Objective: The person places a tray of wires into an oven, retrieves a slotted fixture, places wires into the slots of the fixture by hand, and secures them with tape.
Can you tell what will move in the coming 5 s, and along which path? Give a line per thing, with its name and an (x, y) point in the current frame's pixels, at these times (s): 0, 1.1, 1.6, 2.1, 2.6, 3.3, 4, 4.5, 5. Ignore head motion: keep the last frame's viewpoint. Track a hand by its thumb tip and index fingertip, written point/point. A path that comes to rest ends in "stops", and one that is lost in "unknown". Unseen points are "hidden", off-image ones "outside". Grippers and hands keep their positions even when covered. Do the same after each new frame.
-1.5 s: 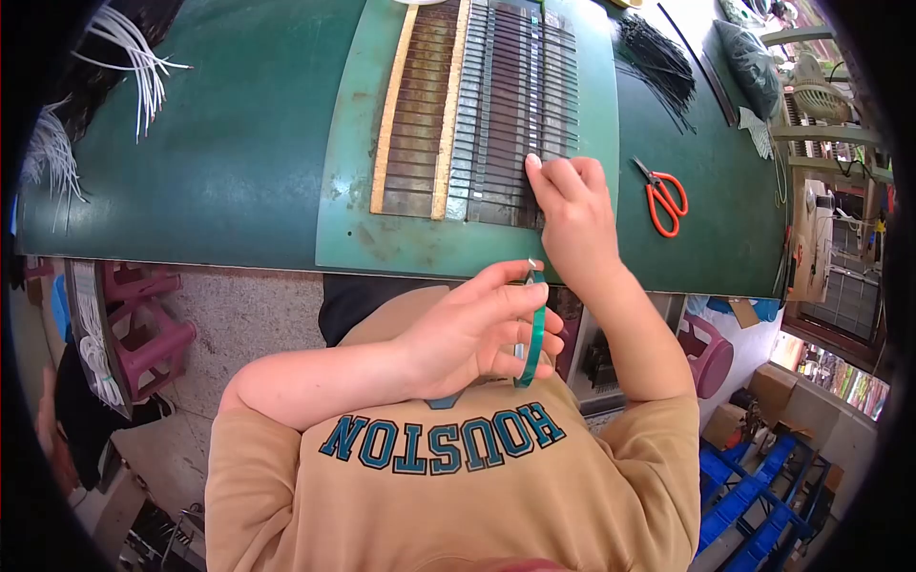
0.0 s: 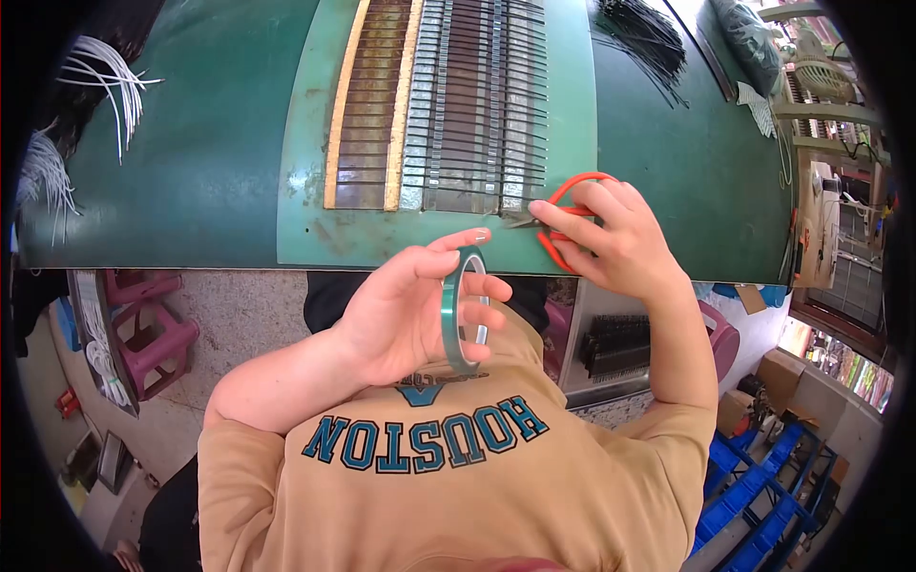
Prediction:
green tape roll: (464, 309) (204, 299) (207, 293) hidden hidden hidden hidden hidden hidden
orange-handled scissors: (563, 225) hidden hidden hidden hidden hidden (640, 185) stops
dark slotted strip with taped wires: (471, 100) (471, 100) (471, 100) (471, 100) (471, 100) (464, 89) (617, 53) (659, 390) (634, 371)
thick bundle of black wires: hidden (56, 348) (56, 348) outside outside outside stops
left hand: (439, 248)/(485, 239) (177, 270)/(174, 270) (186, 273)/(173, 249) (188, 273)/(177, 249) (188, 277)/(180, 258) (305, 194)/(251, 136) (396, 196)/(343, 76) (346, 109)/(357, 59) (360, 137)/(377, 86)
right hand: (574, 237)/(538, 207) outside outside outside outside outside outside (619, 410)/(620, 409) (593, 378)/(571, 382)

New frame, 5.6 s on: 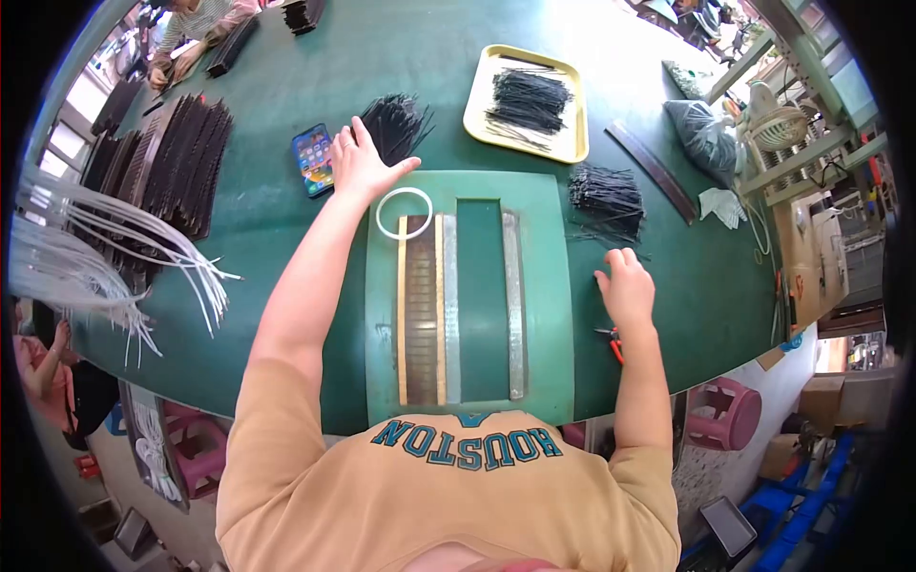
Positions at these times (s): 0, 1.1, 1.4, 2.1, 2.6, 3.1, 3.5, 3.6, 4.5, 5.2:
thick bundle of black wires: (386, 132) (376, 113) (382, 113) (381, 114) (380, 116) (381, 115) (382, 114) (383, 113) (382, 124) (379, 142)
smaller bundle of black wires: (528, 103) (526, 100) (524, 102) (526, 110) (530, 118) (522, 118) (520, 117) (520, 116) (515, 96) (420, 61)
left hand: (398, 156)/(346, 117) (383, 128)/(361, 93) (383, 128)/(361, 93) (384, 127)/(363, 94) (383, 130)/(363, 96) (382, 130)/(363, 97) (382, 127)/(363, 95) (382, 128)/(363, 96) (383, 133)/(368, 117) (381, 134)/(377, 122)
right hand: (601, 271)/(609, 261) (525, 140)/(535, 94) (520, 109)/(530, 67) (510, 104)/(531, 86) (517, 61)/(533, 63) (527, 140)/(530, 100) (529, 128)/(527, 110) (529, 128)/(527, 112) (517, 110)/(514, 93) (430, 63)/(437, 25)

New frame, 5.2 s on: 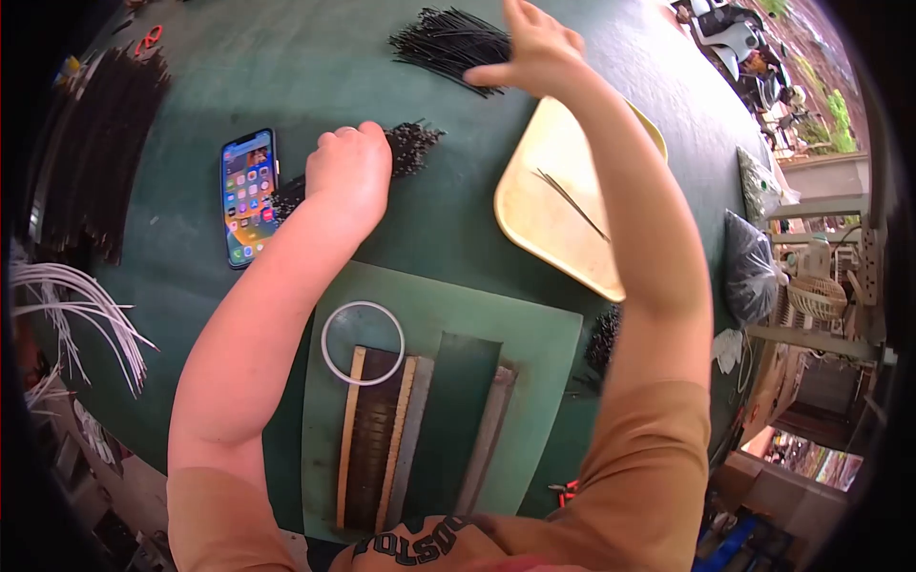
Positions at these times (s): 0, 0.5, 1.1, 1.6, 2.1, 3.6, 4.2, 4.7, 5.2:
thick bundle of black wires: (358, 169) (354, 154) (359, 164) (355, 154) (607, 164) (611, 183) outside hidden hidden
yellow tray: (575, 193) (575, 193) (575, 193) (575, 193) (575, 193) (619, 170) outside hidden hidden
left hand: (360, 172)/(357, 150) (342, 161)/(345, 140) (353, 172)/(355, 144) (346, 188)/(357, 167) (592, 187)/(601, 162) outside unknown
right hand: (477, 71)/(514, 10) (586, 213)/(593, 208) (489, 192)/(480, 191) (329, 234)/(345, 159) (616, 225)/(614, 178) (663, 284)/(651, 284) outside unknown

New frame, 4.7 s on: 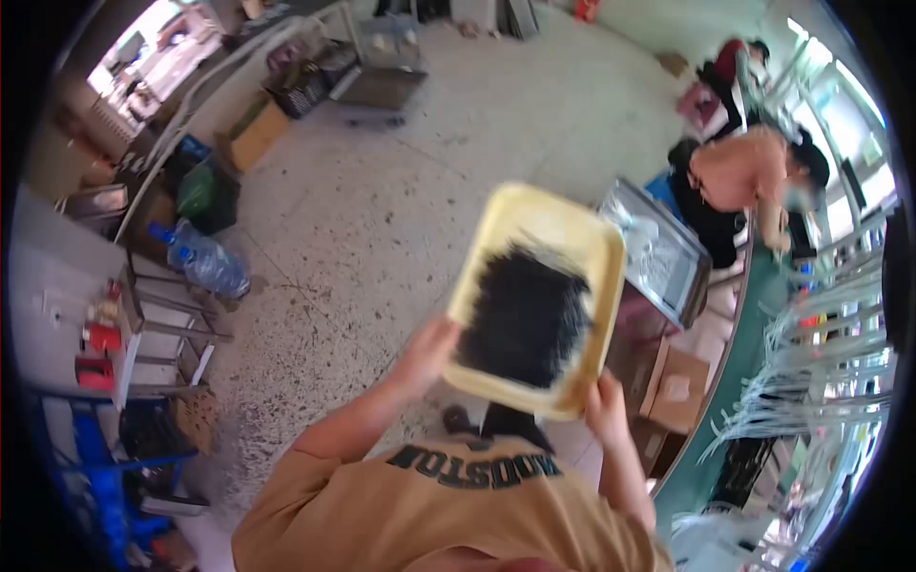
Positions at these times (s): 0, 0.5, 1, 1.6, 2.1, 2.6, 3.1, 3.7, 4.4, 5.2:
thick bundle of black wires: (524, 317) (453, 66) outside outside outside outside outside outside (194, 28) (127, 104)
yellow tray: (534, 300) (456, 69) (450, 1) outside outside outside outside outside (193, 30) (125, 102)
left hand: (452, 324)/(459, 331) (404, 75)/(410, 79) (416, 0)/(421, 5) outside outside outside outside outside (198, 27)/(198, 28) (130, 104)/(130, 108)
right hand: (584, 379)/(578, 387) (510, 68)/(502, 80) outside/(476, 1) outside outside outside outside outside (205, 22)/(206, 26) (129, 96)/(129, 99)

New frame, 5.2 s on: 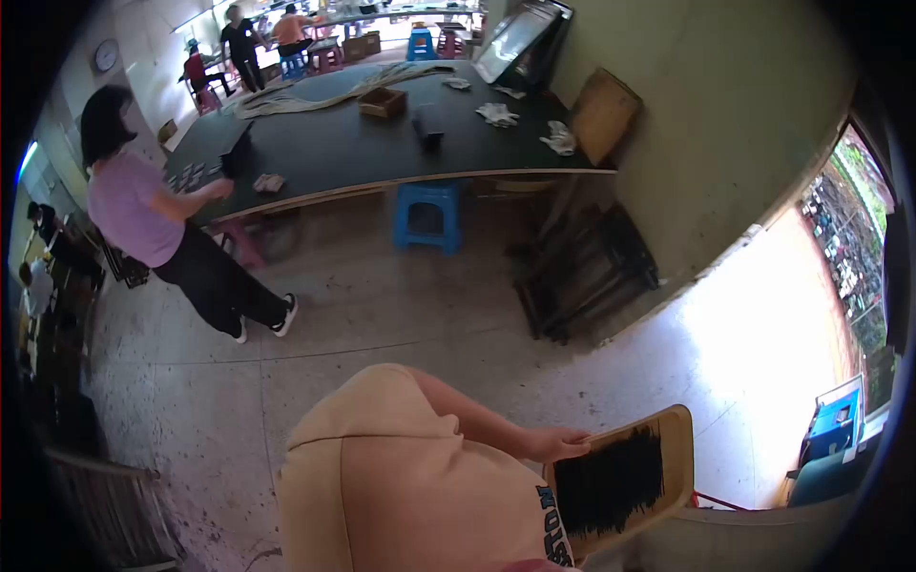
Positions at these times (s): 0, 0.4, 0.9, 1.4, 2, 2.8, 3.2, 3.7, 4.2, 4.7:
thick bundle of black wires: (608, 482) (767, 397) (796, 311) (797, 274) (777, 236) (771, 250) (762, 253) (756, 251) (748, 232) (769, 209)
yellow tray: (620, 482) (771, 396) (797, 309) (797, 272) (777, 234) (771, 247) (761, 250) (755, 248) (748, 231) (769, 208)
metal oven door with latch handle: hidden (778, 205) (778, 205) (778, 205) (778, 205) (782, 197) (786, 207) (802, 243) (790, 252) (797, 237)
left hand: (573, 438)/(580, 437) (740, 387)/(742, 386) (785, 304)/(782, 306) (791, 272)/(787, 273) (777, 248)/(771, 246) (773, 268)/(768, 268) (762, 271)/(758, 270) (755, 264)/(752, 264) (751, 240)/(748, 239) (773, 232)/(773, 230)
right hand: (594, 549)/(598, 538) (748, 452)/(748, 447) (796, 347)/(792, 344) (811, 296)/(808, 296) (782, 201)/(782, 208) (789, 212)/(788, 213) (803, 220)/(798, 218) (811, 255)/(809, 254) (794, 259)/(792, 260) (798, 254)/(797, 255)

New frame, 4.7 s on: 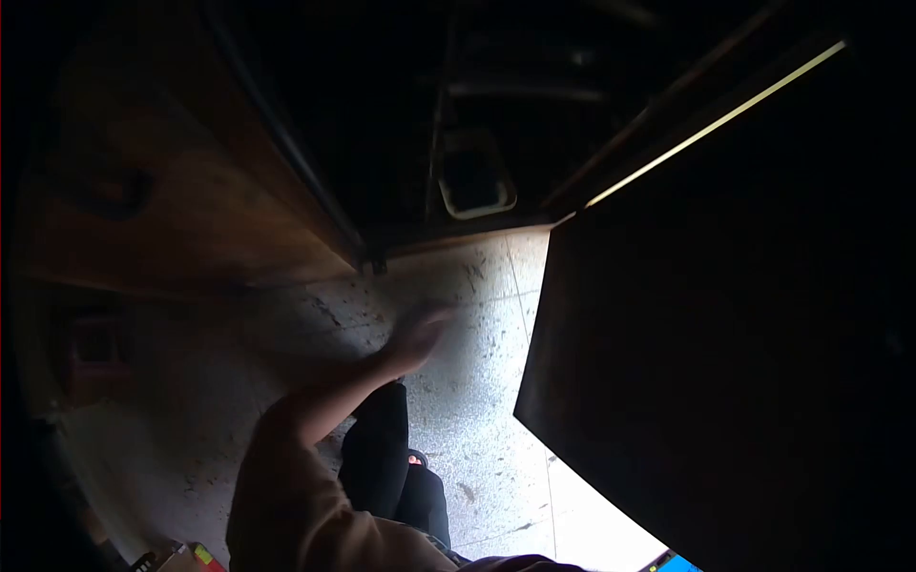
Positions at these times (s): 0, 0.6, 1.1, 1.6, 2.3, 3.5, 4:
metal oven door with latch handle: (701, 329) (704, 250) (669, 75) (308, 418) hidden hidden hidden

